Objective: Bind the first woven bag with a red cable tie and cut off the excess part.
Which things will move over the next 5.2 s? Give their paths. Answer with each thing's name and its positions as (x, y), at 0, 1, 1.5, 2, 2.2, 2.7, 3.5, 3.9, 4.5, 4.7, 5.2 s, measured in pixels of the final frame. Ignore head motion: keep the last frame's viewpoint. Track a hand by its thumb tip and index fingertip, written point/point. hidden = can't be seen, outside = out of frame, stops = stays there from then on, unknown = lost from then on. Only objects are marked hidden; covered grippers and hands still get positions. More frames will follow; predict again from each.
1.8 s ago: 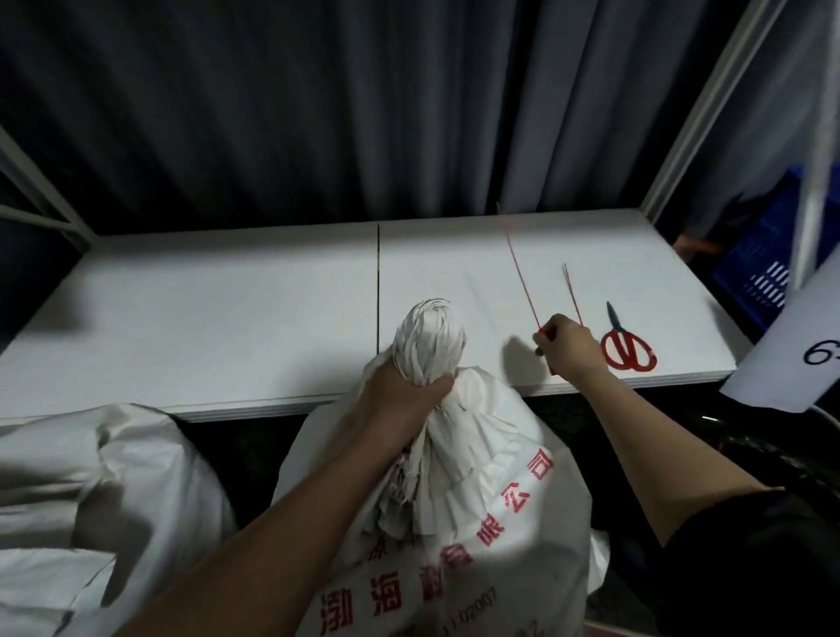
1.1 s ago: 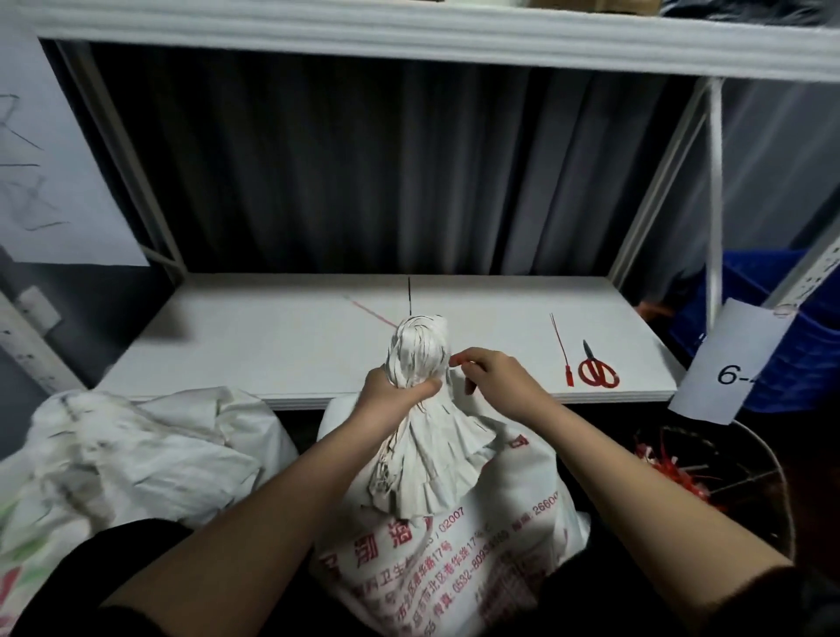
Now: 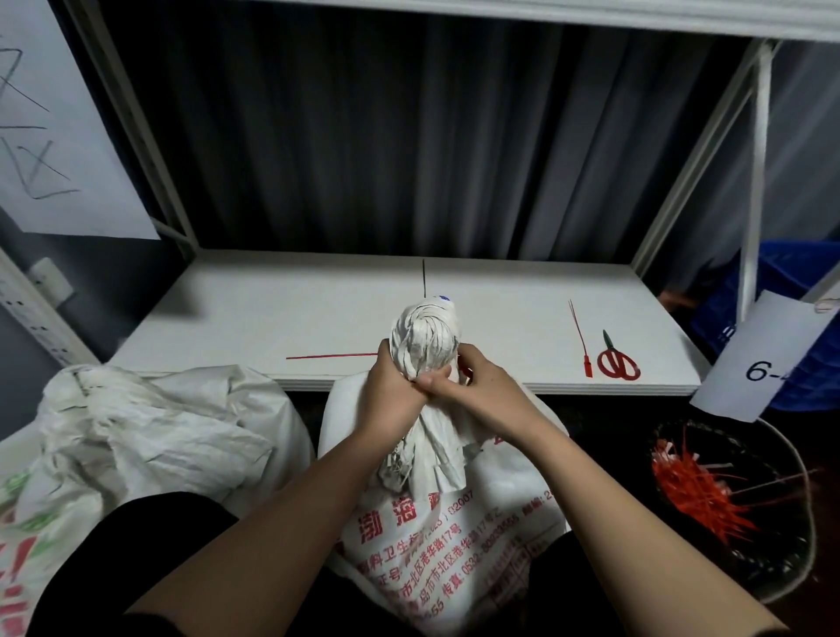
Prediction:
red cable tie: (361, 355) (375, 359) (370, 384) (395, 380) (402, 375) (397, 364) (436, 376) (437, 367) (439, 355) (439, 351) (443, 361)
left hand: (455, 367)/(422, 345) (359, 369)/(358, 369) (388, 379)/(384, 391) (411, 388)/(415, 392) (409, 386)/(413, 392) (403, 390)/(408, 388) (407, 374)/(412, 360) (427, 352)/(431, 343) (437, 337)/(444, 335) (433, 348)/(433, 337) (430, 358)/(424, 360)
right hand: (418, 376)/(433, 355) (418, 360)/(441, 349) (420, 358)/(448, 356) (426, 357)/(459, 351) (442, 365)/(461, 340) (442, 359)/(458, 359) (430, 376)/(435, 372) (441, 373)/(437, 366) (436, 371)/(434, 371) (437, 354)/(438, 360) (438, 360)/(439, 367)

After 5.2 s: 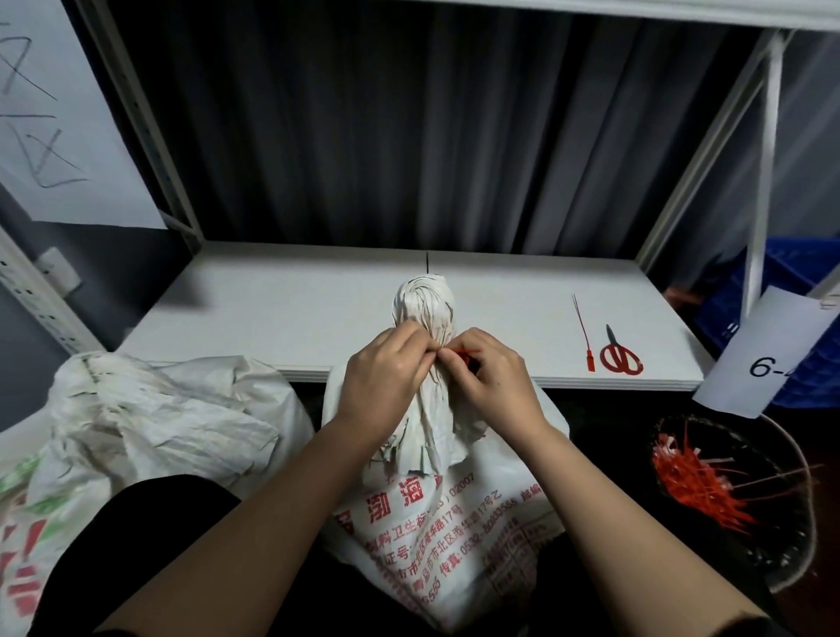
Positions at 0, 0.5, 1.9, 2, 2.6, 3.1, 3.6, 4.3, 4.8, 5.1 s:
red cable tie: (446, 351) (473, 353) (485, 335) (483, 335) (494, 343) (477, 338) (462, 343) (453, 344) (437, 350) (441, 348)
left hand: (433, 347)/(427, 350) (418, 376)/(441, 357) (450, 332)/(459, 323) (455, 346)/(453, 346) (469, 352)/(455, 376) (456, 344)/(446, 367) (443, 341)/(439, 353) (460, 339)/(441, 358) (441, 343)/(442, 368) (442, 340)/(440, 350)
right hand: (441, 350)/(441, 357) (486, 342)/(487, 331) (499, 332)/(500, 336) (498, 330)/(502, 336) (489, 337)/(494, 342) (475, 337)/(475, 343) (462, 344)/(452, 338) (464, 342)/(462, 342) stops

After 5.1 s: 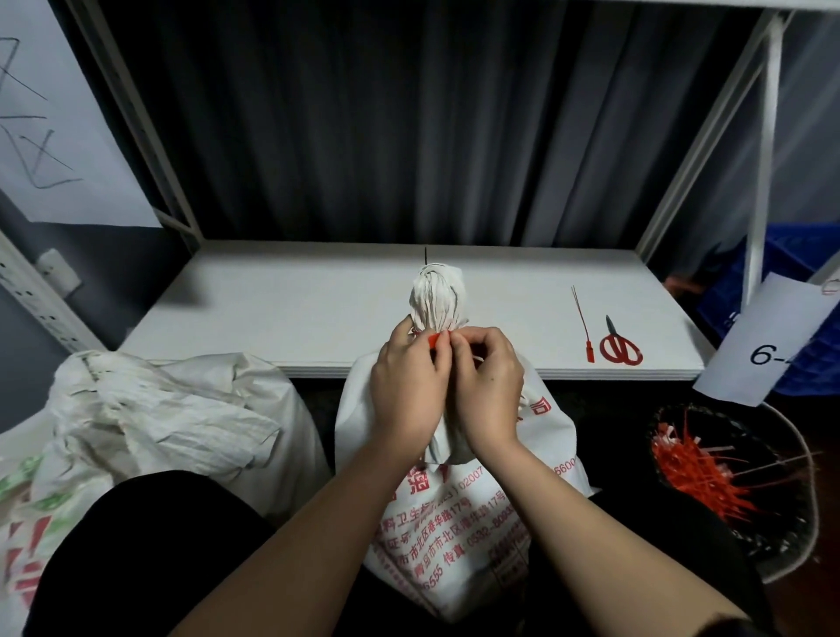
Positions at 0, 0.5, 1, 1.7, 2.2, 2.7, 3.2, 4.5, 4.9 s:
red cable tie: (434, 340) (433, 341) (424, 347) (418, 341) (420, 344) (425, 340) (431, 346) (464, 328) (470, 330)
left hand: (435, 332)/(434, 342) (439, 336)/(411, 338) (432, 340)/(420, 349) (431, 339)/(435, 359) (436, 339)/(429, 333) (434, 345)/(421, 330) (423, 342)/(417, 336) (382, 343)/(378, 341) (397, 346)/(394, 349)
right hand: (457, 335)/(453, 336) (452, 334)/(451, 339) (446, 338)/(449, 354) (443, 343)/(455, 370) (438, 341)/(442, 361) (439, 343)/(442, 364) (444, 336)/(440, 347) (479, 333)/(478, 331) (471, 332)/(473, 327)

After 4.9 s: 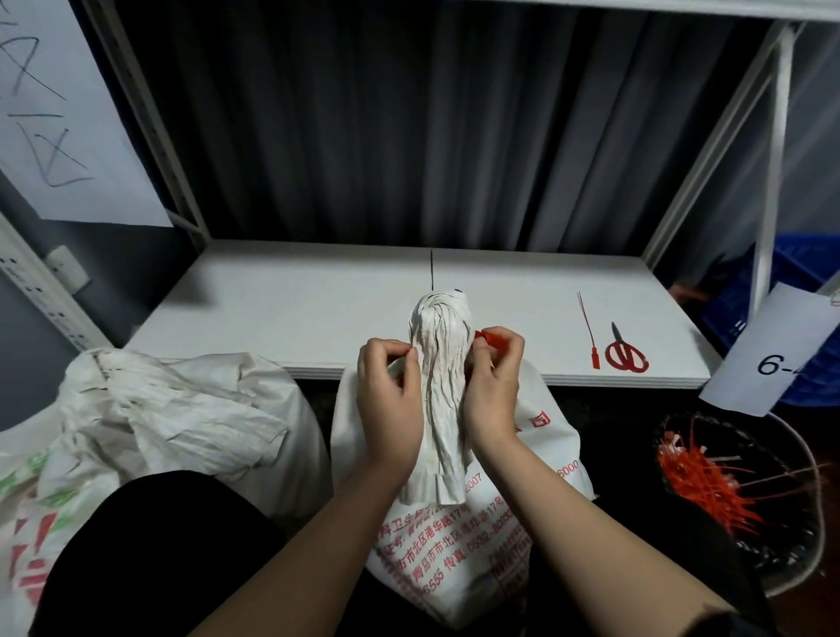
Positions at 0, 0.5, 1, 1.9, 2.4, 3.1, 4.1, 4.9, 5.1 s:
red cable tie: (480, 335) (455, 341) (364, 324) (438, 360) (457, 380) (447, 385) (447, 388) (442, 400) (441, 399)
left hand: (407, 350)/(405, 352) (396, 348)/(394, 352) (337, 323)/(338, 327) (366, 343)/(362, 347) (381, 358)/(378, 355) (409, 323)/(408, 330) (402, 325)/(402, 334) (422, 343)/(425, 342) (415, 339)/(418, 340)
right hand: (481, 337)/(483, 332) (418, 366)/(450, 327) (436, 344)/(476, 316) (442, 371)/(452, 322) (505, 347)/(473, 340) (464, 319)/(453, 325) (469, 306)/(436, 324) (450, 330)/(439, 321) (455, 331)/(453, 328)

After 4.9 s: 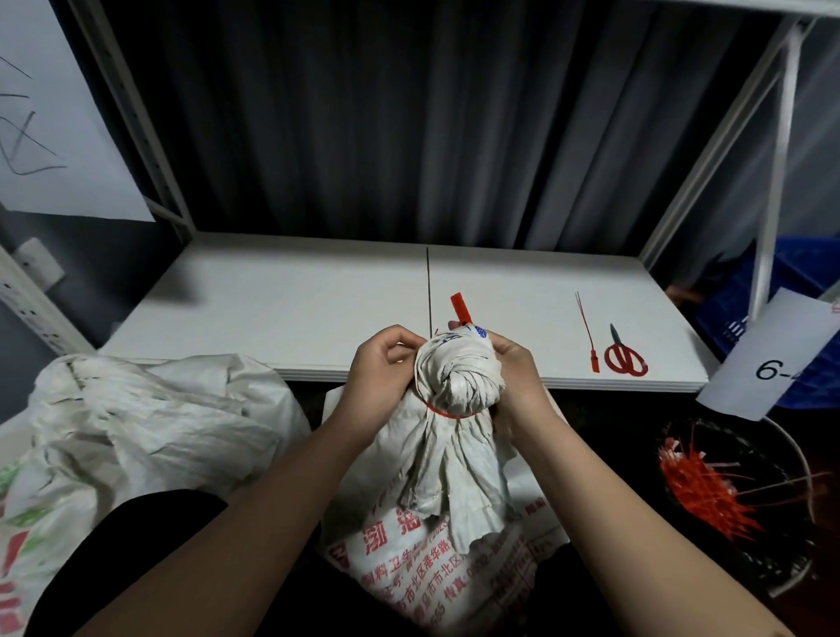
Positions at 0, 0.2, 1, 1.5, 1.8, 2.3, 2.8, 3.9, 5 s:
red cable tie: (449, 415) (447, 414) (461, 352) (440, 351) (435, 348) (441, 354) (442, 355) (414, 419) (435, 364)
left hand: (427, 353)/(431, 353) (419, 349)/(423, 351) (448, 369)/(446, 373) (440, 362)/(437, 367) (433, 358)/(433, 364) (435, 360)/(408, 351) (437, 357)/(419, 343) (415, 423)/(409, 339) (429, 343)/(406, 329)
right hand: (458, 339)/(446, 330) (462, 341)/(461, 338) (467, 365)/(457, 375) (449, 354)/(453, 354) (443, 354)/(441, 349) (448, 348)/(441, 352) (450, 347)/(452, 355) (473, 355)/(471, 342) (440, 364)/(459, 366)

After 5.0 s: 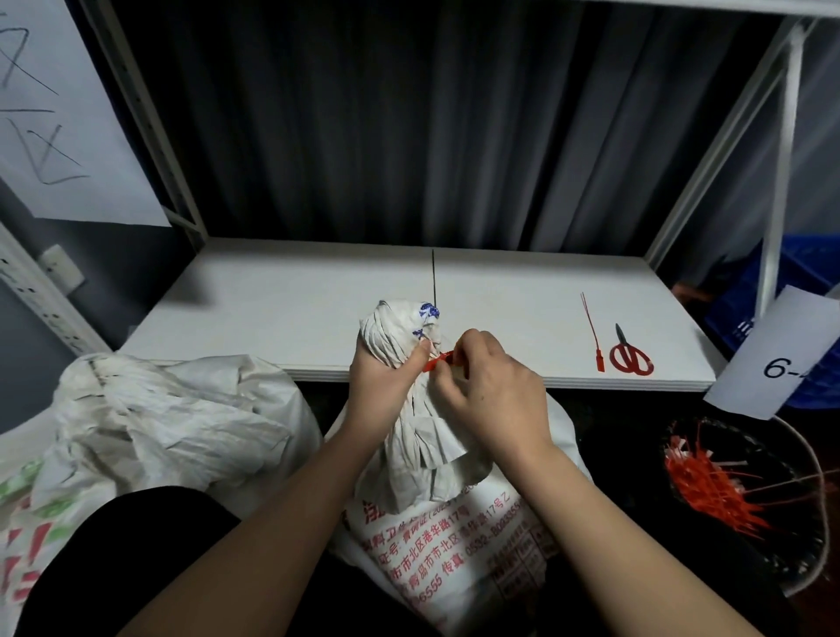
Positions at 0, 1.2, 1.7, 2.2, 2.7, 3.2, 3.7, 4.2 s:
red cable tie: (437, 360) (449, 352) (455, 357) (452, 362) (470, 337) (451, 360) (440, 366) (431, 380)
left hand: (431, 339)/(409, 327) (439, 356)/(421, 337) (449, 368)/(419, 336) (439, 361)/(418, 338) (456, 368)/(474, 339) (450, 365)/(457, 354) (444, 372)/(455, 350) (442, 385)/(467, 364)
right hand: (442, 359)/(460, 362) (452, 360)/(464, 388) (450, 359)/(451, 389) (448, 366)/(454, 396) (458, 355)/(468, 381) (462, 358)/(467, 388) (452, 369)/(451, 400) (440, 373)/(446, 404)

